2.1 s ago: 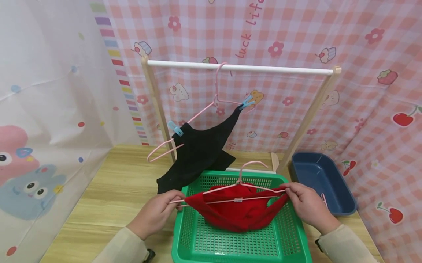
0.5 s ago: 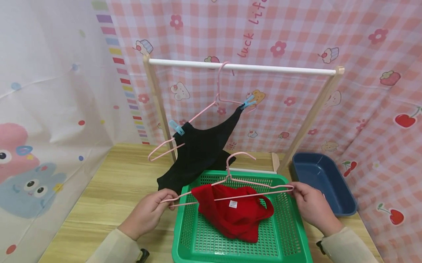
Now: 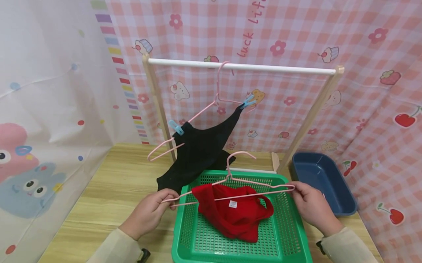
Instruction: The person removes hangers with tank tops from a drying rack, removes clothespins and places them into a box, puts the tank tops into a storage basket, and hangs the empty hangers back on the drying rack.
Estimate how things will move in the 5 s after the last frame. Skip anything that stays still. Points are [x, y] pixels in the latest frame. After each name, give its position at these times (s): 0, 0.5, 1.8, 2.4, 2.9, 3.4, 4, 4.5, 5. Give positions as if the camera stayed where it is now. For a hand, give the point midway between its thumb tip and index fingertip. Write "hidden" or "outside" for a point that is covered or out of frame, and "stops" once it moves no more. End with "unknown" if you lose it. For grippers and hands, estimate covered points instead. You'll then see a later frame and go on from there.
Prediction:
pink hanger: [229, 183] [233, 183] [246, 188] [253, 191] [254, 190] stops
left hand: [178, 195] [180, 196] [192, 199] [197, 199] [200, 198] [205, 201] [207, 211] [203, 209] [202, 208]
right hand: [283, 184] [280, 184] [263, 189] [254, 188] stops

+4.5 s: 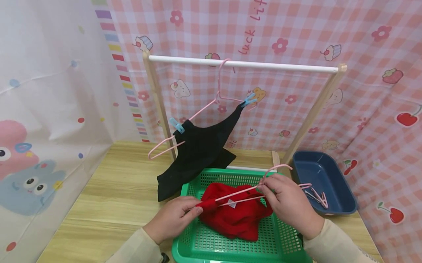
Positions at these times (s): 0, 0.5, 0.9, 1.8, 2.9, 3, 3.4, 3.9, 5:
pink hanger: [256, 188] [257, 189] [261, 188] [276, 178] [280, 174] [280, 174] [274, 172] [266, 163] [261, 126]
right hand: [254, 187] [255, 188] [258, 186] [276, 175] [278, 171] [278, 170] [273, 168] [266, 161] [260, 125]

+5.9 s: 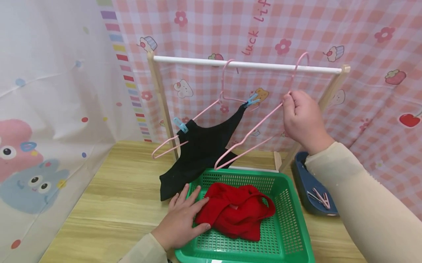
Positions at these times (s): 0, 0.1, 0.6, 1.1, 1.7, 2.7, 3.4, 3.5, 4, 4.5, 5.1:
pink hanger: [280, 107] [280, 107] [281, 112] [284, 115] [286, 111] stops
right hand: [280, 103] [281, 104] [282, 109] [286, 110] [285, 110] [284, 175] [275, 185] [273, 183] [261, 175] [261, 175] [271, 189]

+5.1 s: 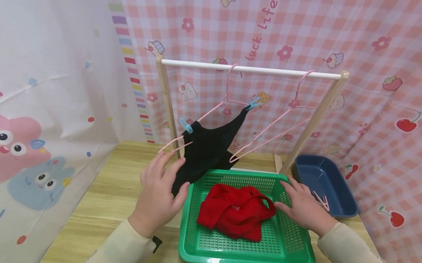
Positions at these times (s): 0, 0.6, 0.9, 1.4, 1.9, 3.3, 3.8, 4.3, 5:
black tank top: [208, 150] [208, 150] [208, 150] [208, 150] [206, 150] [205, 145] [203, 148] [201, 151] [202, 159]
pink hanger with blue clothespins: [222, 106] [222, 106] [222, 106] [223, 105] [220, 105] [213, 97] [208, 100] [204, 107] [202, 124]
left hand: [186, 170] [180, 143] [187, 140] [190, 142] [186, 137] [179, 140] [176, 144] [173, 151] [175, 164]
right hand: [272, 190] [274, 197] stops

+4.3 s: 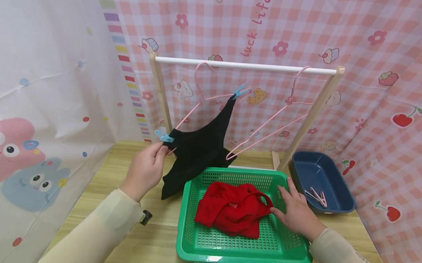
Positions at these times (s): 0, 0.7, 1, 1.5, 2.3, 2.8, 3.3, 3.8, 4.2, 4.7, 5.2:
black tank top: [198, 149] [199, 157] [199, 161] [198, 164] [195, 164] [193, 166] [194, 166] [195, 168] [199, 170] [204, 173] [209, 176]
pink hanger with blue clothespins: [199, 104] [198, 122] [197, 129] [198, 144] [200, 161] [202, 173] [204, 173] [215, 180] [225, 184] [234, 189] [243, 194]
left hand: [169, 149] [171, 163] [171, 169] [169, 179] [163, 188] [161, 191] [162, 191] [170, 195] [178, 199] [184, 204] [190, 208]

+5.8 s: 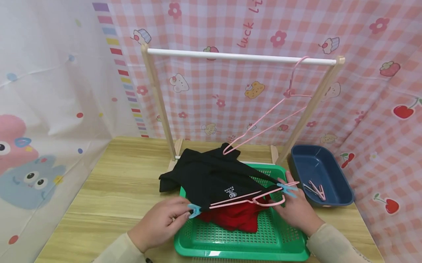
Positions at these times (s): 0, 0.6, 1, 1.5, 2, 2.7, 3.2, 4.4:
pink hanger with blue clothespins: [251, 199] [254, 208] [253, 209] [247, 206] [242, 206] [244, 212] stops
green plastic basket: [240, 210] [240, 210] [240, 210] [240, 210] [240, 210] [240, 210] [240, 210] [247, 222]
left hand: [192, 211] [193, 217] [192, 219] [189, 217] stops
right hand: [270, 187] [269, 189] [269, 188] [275, 186] [296, 183] [259, 169] [242, 176] [246, 175]

